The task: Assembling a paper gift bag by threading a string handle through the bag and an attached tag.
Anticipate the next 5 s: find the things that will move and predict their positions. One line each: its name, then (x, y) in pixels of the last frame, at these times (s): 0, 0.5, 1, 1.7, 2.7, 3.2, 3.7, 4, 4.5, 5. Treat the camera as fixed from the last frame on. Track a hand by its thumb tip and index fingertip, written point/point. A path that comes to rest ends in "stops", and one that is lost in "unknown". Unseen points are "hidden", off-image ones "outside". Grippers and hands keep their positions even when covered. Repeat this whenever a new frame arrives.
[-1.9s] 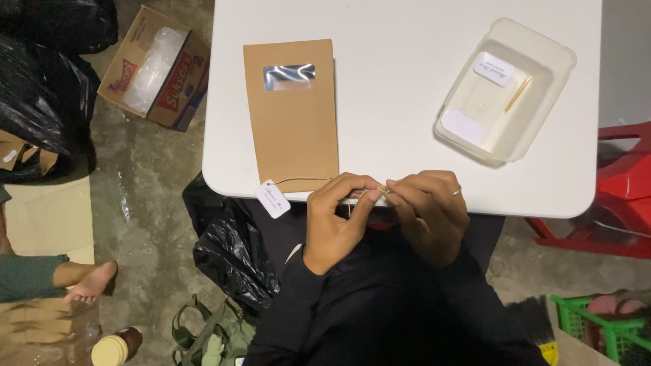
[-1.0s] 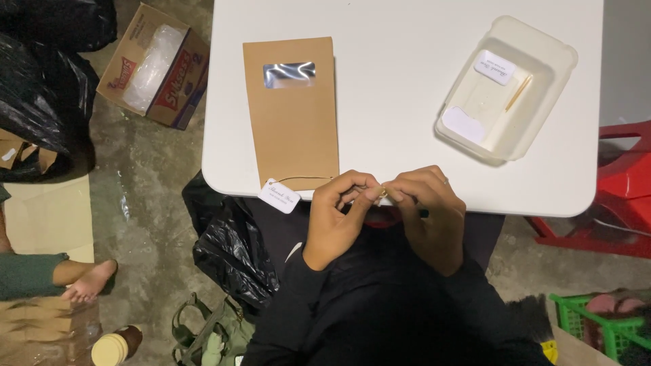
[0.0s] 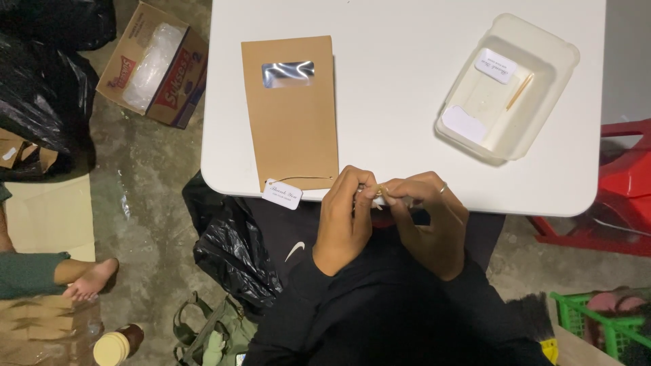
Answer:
right hand: (384, 192)/(387, 194) (385, 191)/(380, 196) (386, 193)/(381, 187) (392, 189)/(385, 192) (390, 186)/(388, 206) (406, 186)/(386, 201) (384, 192)/(382, 215) (383, 199)/(374, 216) (403, 189)/(384, 210) (386, 197)/(384, 219)

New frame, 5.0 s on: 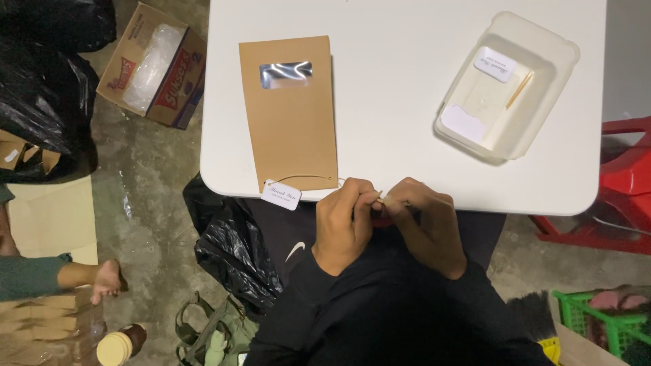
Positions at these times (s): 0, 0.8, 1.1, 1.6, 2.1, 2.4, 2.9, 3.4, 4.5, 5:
brown paper gift bag with window: (290, 113) (290, 113) (290, 113) (288, 116) (296, 166) (336, 185) (361, 174) (397, 186) (399, 203) (413, 179)
twine string handle: (379, 198) (384, 199) (388, 187) (343, 174) (197, 193) (271, 208) (344, 180) (393, 190) (378, 198) (387, 130)
white thank-you tag: (281, 195) (281, 195) (281, 195) (288, 203) (181, 212) (240, 201) (350, 180) (416, 221) hidden (439, 228)
left hand: (374, 191)/(374, 204) (372, 193)/(374, 197) (321, 190)/(326, 177) (274, 157)/(257, 165) (241, 179)/(167, 154) (321, 222)/(256, 169) (318, 185)/(288, 134) (355, 188)/(356, 157) (353, 229)/(404, 151) (397, 170)/(432, 107)
right hand: (385, 197)/(383, 219) (398, 192)/(393, 206) (458, 194)/(428, 168) (347, 191)/(348, 158) (357, 192)/(391, 155) (362, 204)/(402, 147) (386, 189)/(407, 139) (405, 191)/(413, 158) (392, 182)/(419, 168) (416, 164)/(435, 150)

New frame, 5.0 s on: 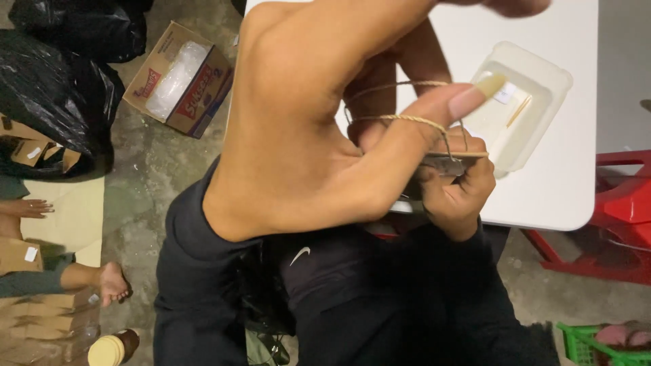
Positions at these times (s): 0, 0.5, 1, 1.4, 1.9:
brown paper gift bag with window: (422, 171) (399, 166) (400, 163) (399, 165) (365, 134)
twine string handle: (405, 116) (417, 76) (421, 67) (419, 72) (346, 50)
white thank-you tag: (448, 167) (450, 156) (465, 156) (444, 161) (417, 123)
left hand: (418, 126)/(445, 85) (456, 56)/(465, 18) (469, 33)/(464, 4) (473, 24)/outside (381, 12)/outside
right hand: (425, 164)/(442, 153) (430, 167)/(456, 130) (446, 146)/(454, 128) (414, 158)/(442, 124) (373, 157)/(402, 127)

